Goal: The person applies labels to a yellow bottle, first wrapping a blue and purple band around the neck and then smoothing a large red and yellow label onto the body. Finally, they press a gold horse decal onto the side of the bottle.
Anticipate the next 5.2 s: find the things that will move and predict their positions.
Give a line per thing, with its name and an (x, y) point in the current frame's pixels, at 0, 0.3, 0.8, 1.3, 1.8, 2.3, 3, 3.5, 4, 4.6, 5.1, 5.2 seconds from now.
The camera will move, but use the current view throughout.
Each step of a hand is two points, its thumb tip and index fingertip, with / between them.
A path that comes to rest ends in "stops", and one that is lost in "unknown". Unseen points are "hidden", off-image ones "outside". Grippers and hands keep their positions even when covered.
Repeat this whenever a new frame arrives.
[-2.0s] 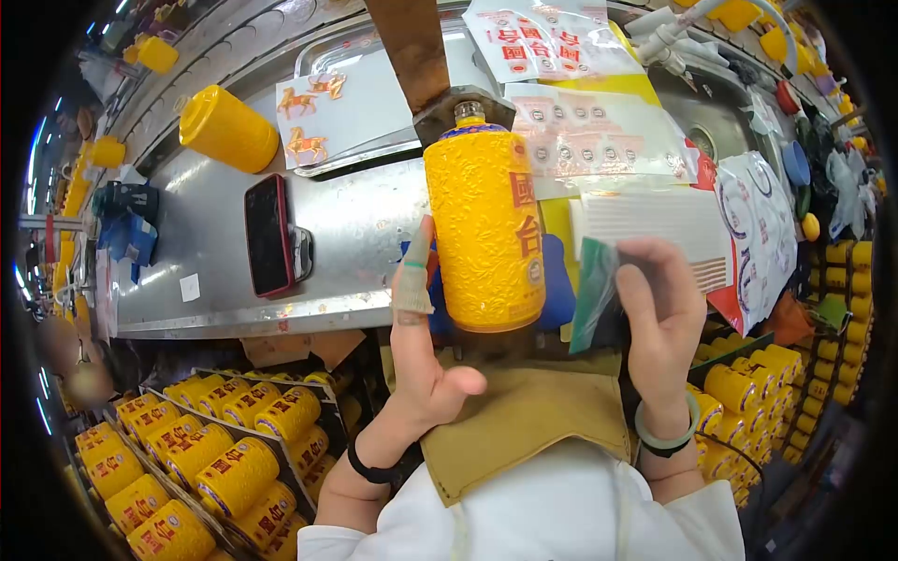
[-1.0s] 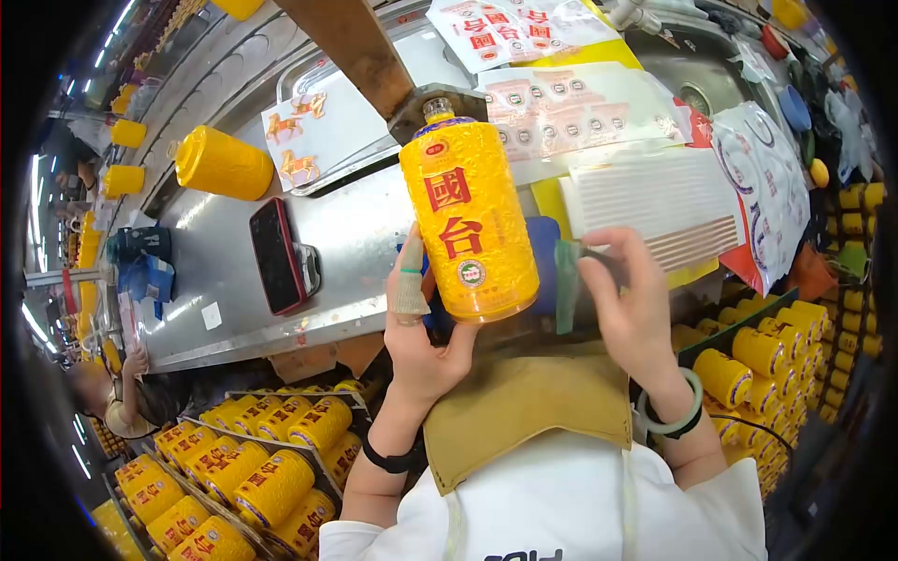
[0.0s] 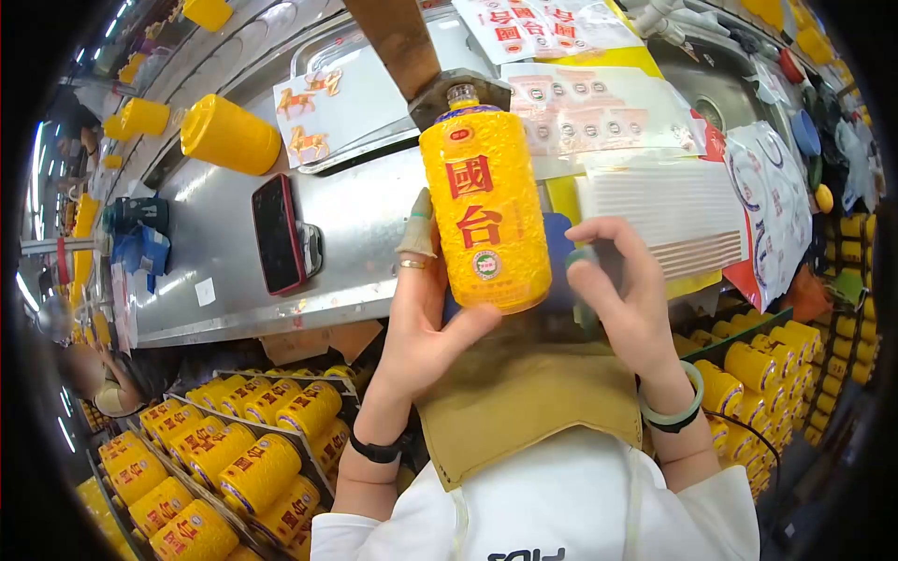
green and black squeegee: (585, 285) (576, 266) (565, 265) (511, 232) (521, 300) (537, 332) (574, 317) (572, 326) (564, 315) (513, 202) (526, 139) (517, 226)
left hand: (506, 306)/(430, 193) (459, 289)/(428, 208) (477, 288)/(432, 207) (507, 306)/(427, 214) (506, 307)/(427, 215) (493, 305)/(430, 218) (492, 298)/(509, 288) (494, 306)/(458, 259) (497, 301)/(431, 236) (484, 304)/(420, 237) (479, 301)/(415, 231) (491, 295)/(417, 224)
right hand: (570, 270)/(575, 245) (535, 282)/(553, 251) (523, 281)/(545, 250) (559, 234)/(500, 184) (541, 355)/(513, 339) (554, 323)/(564, 291) (592, 300)/(595, 273) (583, 311)/(589, 290) (575, 303)/(582, 280) (542, 199)/(519, 144) (566, 145)/(550, 125) (543, 279)/(521, 271)

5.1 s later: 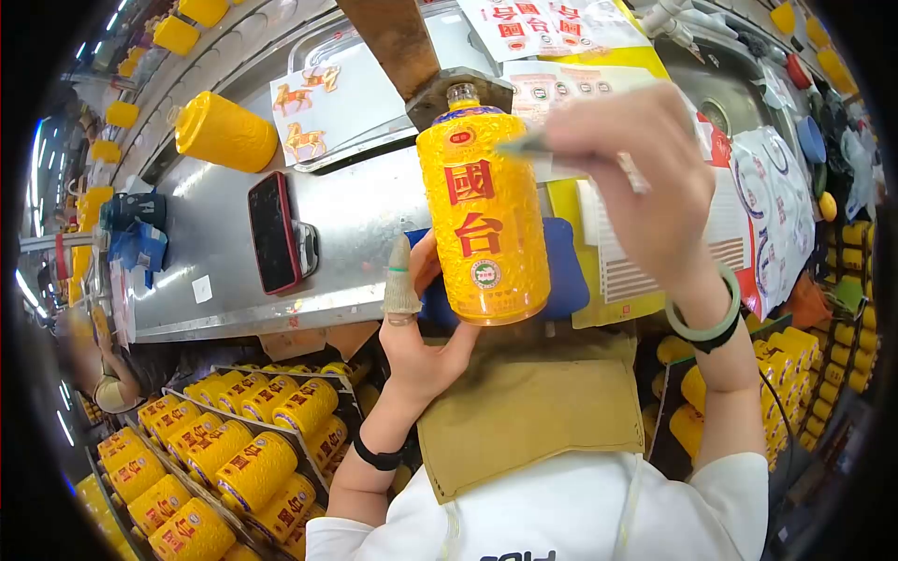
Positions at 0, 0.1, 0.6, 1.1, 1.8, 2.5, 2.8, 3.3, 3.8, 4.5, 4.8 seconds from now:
green and black squeegee: (528, 146) (516, 237) (469, 162) (532, 345) (577, 310) (568, 303) (505, 257) (482, 283) (551, 38) (623, 142) (521, 29)
left hand: (476, 308)/(411, 236) (488, 302)/(413, 229) (491, 300)/(399, 225) (492, 301)/(421, 232) (469, 312)/(454, 285) (468, 308)/(430, 270) (489, 302)/(448, 261) (479, 301)/(432, 243) (481, 299)/(463, 268) (517, 304)/(442, 223) (498, 303)/(434, 226)
right hand: (569, 153)/(554, 132) (542, 291)/(518, 284) (489, 154)/(466, 115) (546, 347)/(550, 333) (601, 291)/(599, 270) (577, 280)/(593, 250) (531, 247)/(518, 211) (511, 286)/(489, 266) (549, 42)/outside (628, 111)/(622, 82) (484, 35)/(484, 24)

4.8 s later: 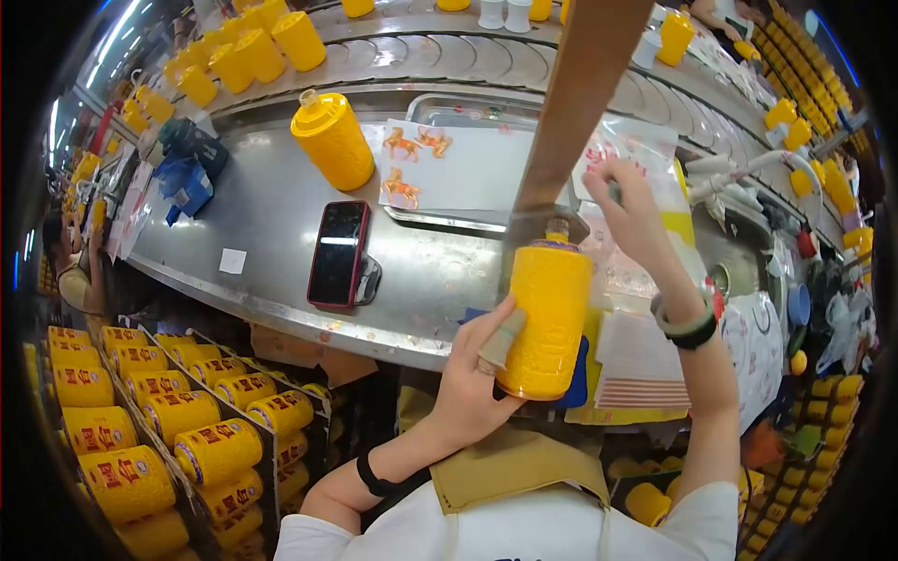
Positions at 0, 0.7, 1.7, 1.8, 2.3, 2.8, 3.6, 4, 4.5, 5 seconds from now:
green and black squeegee: (615, 191) (508, 156) (506, 157) (503, 162) (495, 169) (499, 165) (505, 159) (604, 164) (645, 320) (617, 344)
gold horse decal: (435, 143) (435, 143) (463, 152) (461, 152) (472, 164) (485, 177) (487, 191) (514, 214) (589, 287) (559, 312)
white sheet with horse decals: (452, 168) (449, 170) (482, 177) (480, 180) (472, 175) (462, 179) stops
left hand: (533, 383)/(521, 316) (533, 386)/(520, 312) (530, 381)/(514, 364) (531, 385)/(520, 360) (536, 382)/(524, 354) (528, 381)/(519, 323) (527, 383)/(518, 315) (531, 382)/(496, 298) (543, 397)/(512, 293) (541, 304)/(517, 247)
right hand: (589, 185)/(592, 175) (503, 168)/(485, 164) (508, 172)/(478, 162) (509, 173)/(478, 162) (505, 172)/(462, 154) (517, 205)/(483, 172) (499, 186)/(508, 173) (584, 163)/(583, 148) (608, 295)/(597, 265) (580, 338)/(600, 299)

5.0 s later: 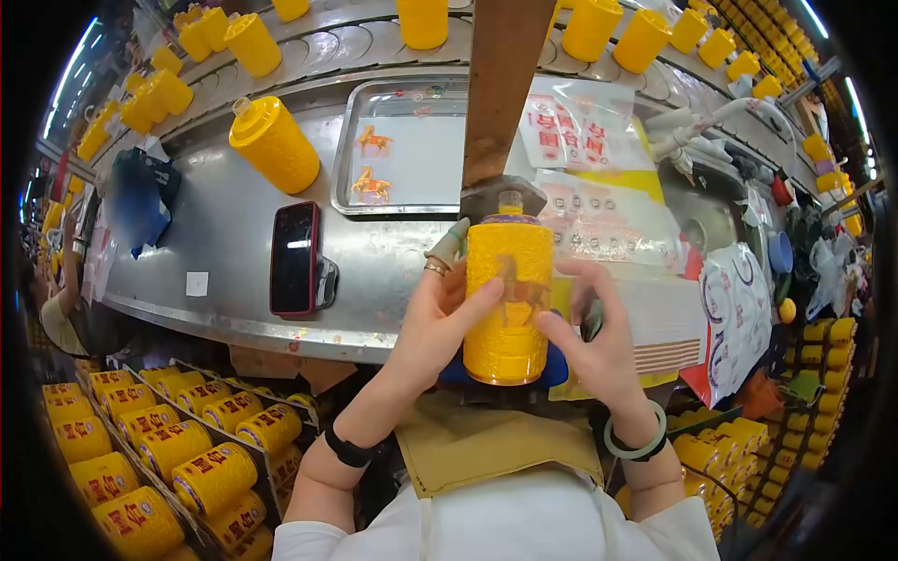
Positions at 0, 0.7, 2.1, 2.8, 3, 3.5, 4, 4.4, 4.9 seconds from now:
green and black squeegee: (589, 317) (580, 293) stops
right hand: (547, 315)/(565, 271) (534, 289)/(549, 239) (540, 277)/(545, 241) (538, 282)/(544, 241) (533, 286)/(544, 241) (532, 285)/(543, 241) (541, 279)/(547, 242) (536, 283)/(544, 244) (532, 285)/(544, 243)

